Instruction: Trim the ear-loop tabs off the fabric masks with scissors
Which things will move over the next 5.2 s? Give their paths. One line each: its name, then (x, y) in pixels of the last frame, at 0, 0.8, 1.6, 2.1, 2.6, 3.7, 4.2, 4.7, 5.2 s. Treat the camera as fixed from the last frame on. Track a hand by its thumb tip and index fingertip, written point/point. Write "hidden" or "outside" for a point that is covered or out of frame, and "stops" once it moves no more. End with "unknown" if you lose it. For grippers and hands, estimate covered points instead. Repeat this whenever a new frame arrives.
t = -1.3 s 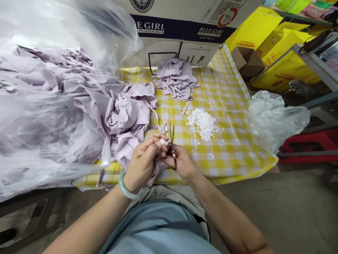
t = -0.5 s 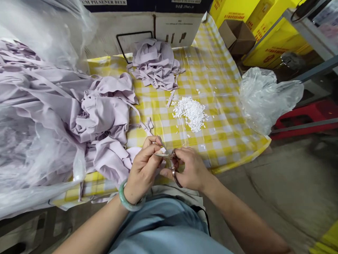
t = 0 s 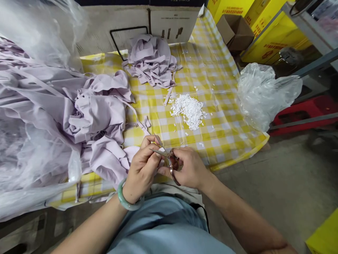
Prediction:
metal scissors: (170, 157) (193, 146) outside (131, 107) (168, 169) (150, 152) (161, 160) (164, 160) (182, 151)
lilac fabric mask: (111, 161) (118, 159) (141, 31) (139, 41) hidden hidden hidden hidden hidden
lilac fabric mask: hidden hidden hidden (96, 110) (93, 145) (119, 149) (121, 140) (122, 140) (135, 138)
left hand: (160, 150)/(164, 160) (177, 150)/(177, 161) outside (119, 129)/(124, 130) (129, 160)/(143, 159) (111, 150)/(124, 158) (146, 157)/(151, 167) (153, 160)/(160, 169) (177, 145)/(178, 157)
right hand: (157, 171)/(174, 167) (184, 156)/(196, 160) outside (132, 115)/(133, 111) (150, 181)/(161, 174) (128, 165)/(137, 152) (146, 180)/(171, 168) (150, 178)/(174, 170) (172, 159)/(190, 164)

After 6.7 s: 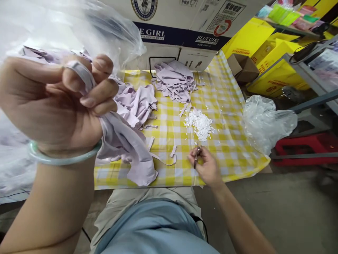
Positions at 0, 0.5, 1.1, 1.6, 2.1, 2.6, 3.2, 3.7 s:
metal scissors: (197, 153) (133, 149) (255, 160) (198, 179) (183, 138) (163, 129) (176, 159) (177, 158)
lilac fabric mask: hidden hidden (177, 149) (176, 142) (161, 154) (163, 162) (165, 175) (171, 172)
right hand: (185, 156)/(190, 154) (134, 160)/(127, 161) (224, 164)/(230, 164) (177, 187)/(185, 184) (168, 147)/(175, 143) (151, 139)/(156, 135) (165, 173)/(182, 166) (166, 173)/(185, 168)

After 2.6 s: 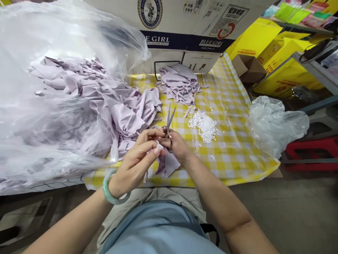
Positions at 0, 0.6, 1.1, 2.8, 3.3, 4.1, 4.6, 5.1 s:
metal scissors: (168, 130) (180, 160) (182, 159) hidden (160, 160) (189, 117) (167, 137) (184, 155)
lilac fabric mask: (167, 162) (170, 174) (175, 172) hidden (173, 75) hidden hidden hidden
lilac fabric mask: hidden (141, 144) (141, 144) (141, 144) (125, 146) (160, 152) (158, 166) (176, 152)
left hand: (160, 148)/(167, 156) (172, 148)/(173, 161) (175, 151)/(179, 164) (168, 62)/(165, 48) (154, 167)/(154, 163) (147, 155)/(148, 157) (157, 140)/(166, 149) (175, 144)/(178, 156)
right hand: (156, 139)/(160, 136) (169, 174)/(186, 168) (171, 173)/(189, 169) unknown

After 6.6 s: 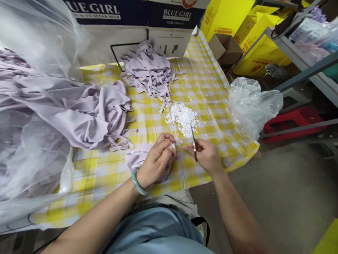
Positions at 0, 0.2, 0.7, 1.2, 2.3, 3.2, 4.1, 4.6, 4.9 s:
metal scissors: (194, 143) (195, 145) (161, 146) (157, 136) (152, 151) (153, 169) (191, 133) (153, 125) (159, 40)
lilac fabric mask: (143, 159) (149, 159) (143, 173) (127, 173) (130, 180) (143, 163) (157, 167) (137, 130) (126, 33)
left hand: (176, 150)/(178, 162) (158, 170)/(159, 176) (136, 151)/(139, 154) (116, 171)/(120, 189) (118, 162)/(128, 172) (137, 166)/(144, 178) (168, 132)/(167, 141) (137, 130)/(140, 126) (130, 110)/(135, 102)
right hand: (184, 147)/(194, 152) (181, 151)/(189, 145) (146, 157)/(154, 150) (140, 157)/(145, 146) (132, 167)/(144, 157) (137, 185)/(162, 177) (182, 138)/(193, 139) (148, 134)/(147, 122) (140, 51)/(153, 37)

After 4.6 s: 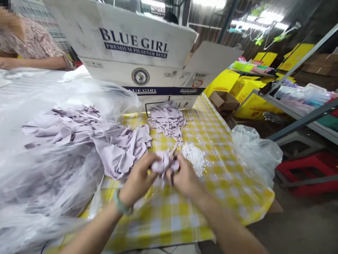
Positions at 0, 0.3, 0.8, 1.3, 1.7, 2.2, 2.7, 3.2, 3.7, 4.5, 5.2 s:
metal scissors: (172, 162) (179, 109) (146, 166) (186, 196) (168, 170) (160, 188) (171, 195) (175, 196) (176, 196) (193, 184) (199, 196)
lilac fabric mask: (164, 165) (164, 109) (159, 116) hidden hidden hidden hidden hidden hidden hidden hidden
lilac fabric mask: hidden hidden (133, 158) (156, 194) (154, 198) (142, 209) (153, 193) (152, 190) (154, 191) (158, 193) (162, 201)
left hand: (160, 165)/(163, 162) (157, 149)/(161, 143) (122, 163)/(130, 161) (148, 166)/(150, 169) (141, 190)/(143, 194) (146, 185)/(152, 196) (158, 187)/(165, 196) (162, 189)/(169, 196) (165, 191)/(172, 196) (186, 174)/(190, 182) (159, 176)/(164, 176)
right hand: (167, 168)/(168, 159) (167, 113)/(175, 107) (140, 171)/(144, 166) (174, 207)/(179, 198) (161, 184)/(162, 169) (145, 195)/(151, 195) (158, 209)/(174, 203) (162, 210)/(180, 208) (165, 207)/(183, 209) (185, 188)/(200, 200) (185, 203)/(191, 199)

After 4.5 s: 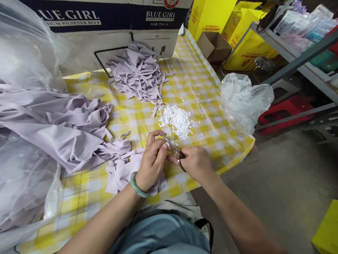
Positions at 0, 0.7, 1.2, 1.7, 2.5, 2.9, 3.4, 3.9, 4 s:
metal scissors: (176, 150) (182, 161) (149, 163) (149, 165) (165, 161) (173, 159) (155, 180) (123, 185) (128, 179)
lilac fabric mask: (129, 173) (143, 174) (131, 178) (128, 181) (146, 175) (142, 177) (139, 178) (108, 197) (108, 196)
left hand: (165, 143)/(170, 151) (135, 150)/(143, 149) (108, 167)/(116, 165) (105, 174)/(107, 174) (128, 176)/(138, 169) (74, 190)/(89, 183) (119, 183)/(127, 181) (75, 208)/(97, 215) (78, 211)/(97, 221)
right hand: (167, 156)/(184, 163) (168, 171)/(174, 165) (146, 167)/(143, 161) (141, 174)/(137, 163) unknown

